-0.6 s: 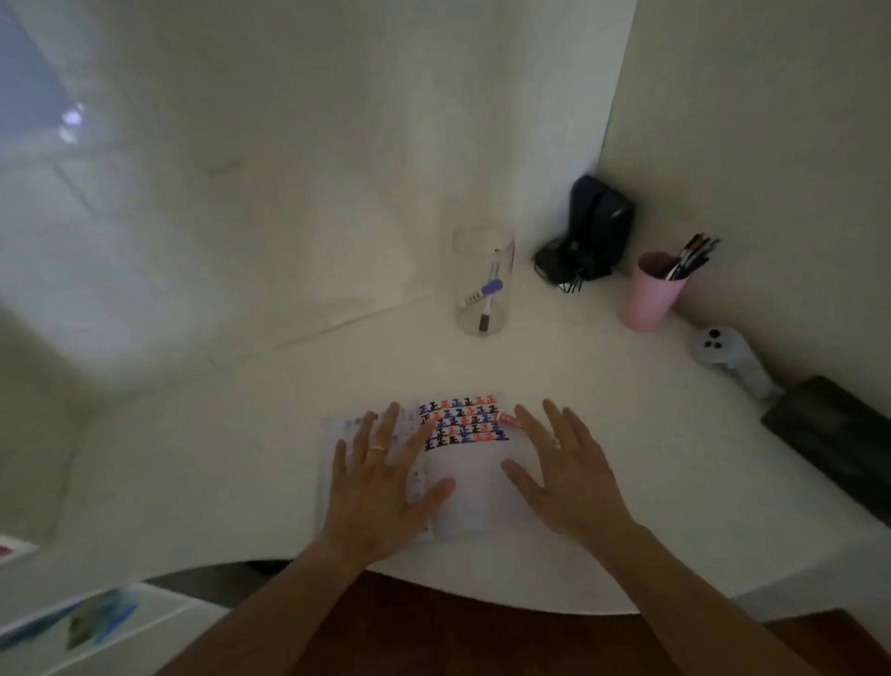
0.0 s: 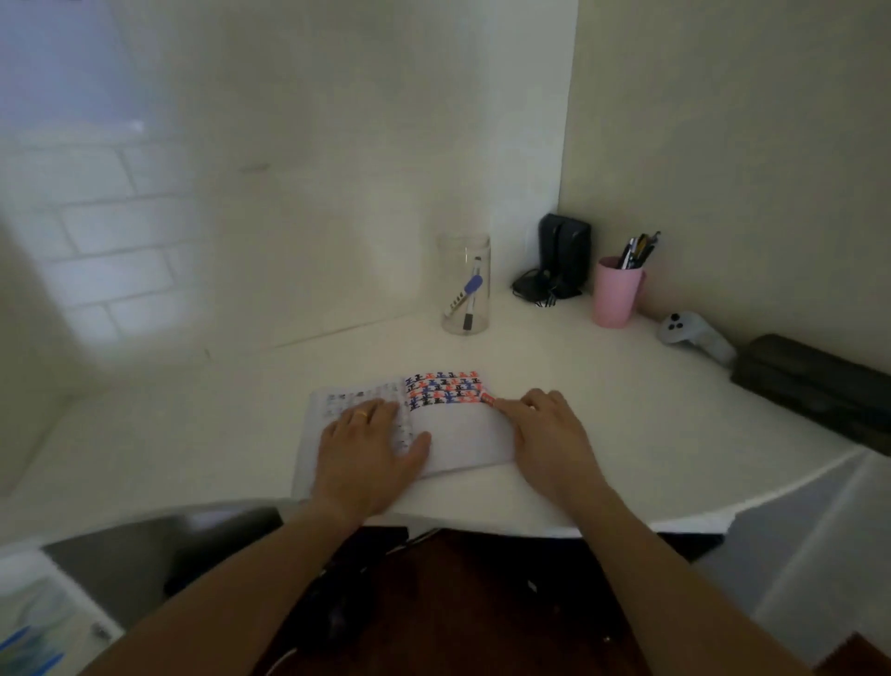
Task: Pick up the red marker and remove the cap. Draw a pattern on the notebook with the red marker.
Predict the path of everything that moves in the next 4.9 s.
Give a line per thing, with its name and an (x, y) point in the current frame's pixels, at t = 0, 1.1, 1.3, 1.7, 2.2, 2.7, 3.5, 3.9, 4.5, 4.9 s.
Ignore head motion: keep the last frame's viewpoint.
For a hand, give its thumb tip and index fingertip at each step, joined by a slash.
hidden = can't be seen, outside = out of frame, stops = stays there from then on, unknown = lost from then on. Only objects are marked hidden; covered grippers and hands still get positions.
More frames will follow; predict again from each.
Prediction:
red marker with white barrel: (493, 401) (440, 351) (449, 365) (449, 356) (450, 345) (448, 336) (452, 363) (459, 382) stops
red marker cap: hidden (436, 386) (421, 393) (416, 379) (412, 361) (416, 351) (408, 396) stops
left hand: (422, 439)/(392, 415) (403, 369)/(408, 372) (412, 373)/(408, 374) (419, 379)/(417, 378) (417, 358)/(412, 371) (409, 349)/(412, 367) (411, 403)/(420, 395) stops
right hand: (526, 430)/(502, 401) (432, 352)/(441, 364) (438, 365)/(444, 370) (434, 364)/(431, 361) (437, 347)/(429, 351) (439, 335)/(429, 346) (433, 377)/(431, 377) (437, 398)/(434, 394) stops

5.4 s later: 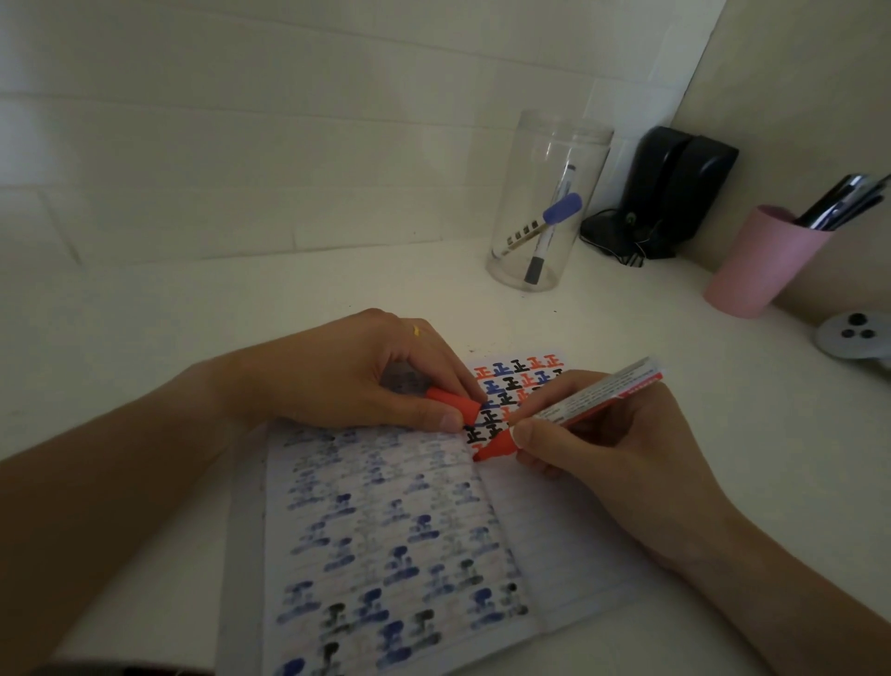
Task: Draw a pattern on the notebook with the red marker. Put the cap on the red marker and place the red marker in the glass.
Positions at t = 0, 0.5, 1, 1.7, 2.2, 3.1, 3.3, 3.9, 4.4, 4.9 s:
red marker with white barrel: (571, 410) (585, 395) (569, 313) (549, 335) (532, 358) (541, 285) (611, 62) (553, 171) (536, 226) (536, 226)
red marker cap: (452, 406) (454, 405) (465, 351) (443, 311) (451, 339) (575, 213) outside (596, 110) (568, 184) (568, 184)
left hand: (454, 417)/(475, 403) (456, 417)/(478, 401) (465, 332)/(458, 377) (460, 318)/(461, 302) (471, 315)/(449, 360) (397, 260)/(414, 252) (392, 260)/(407, 255) (401, 269)/(418, 262) (425, 280)/(441, 268) (491, 403)/(511, 370)
right hand: (514, 428)/(516, 425) (535, 410)/(536, 414) (551, 303)/(544, 293) (541, 320)/(530, 314) (531, 356)/(515, 329) (553, 253)/(580, 185) (644, 13)/outside (584, 103)/(601, 89) (582, 166)/(584, 160) (542, 426)/(529, 363)

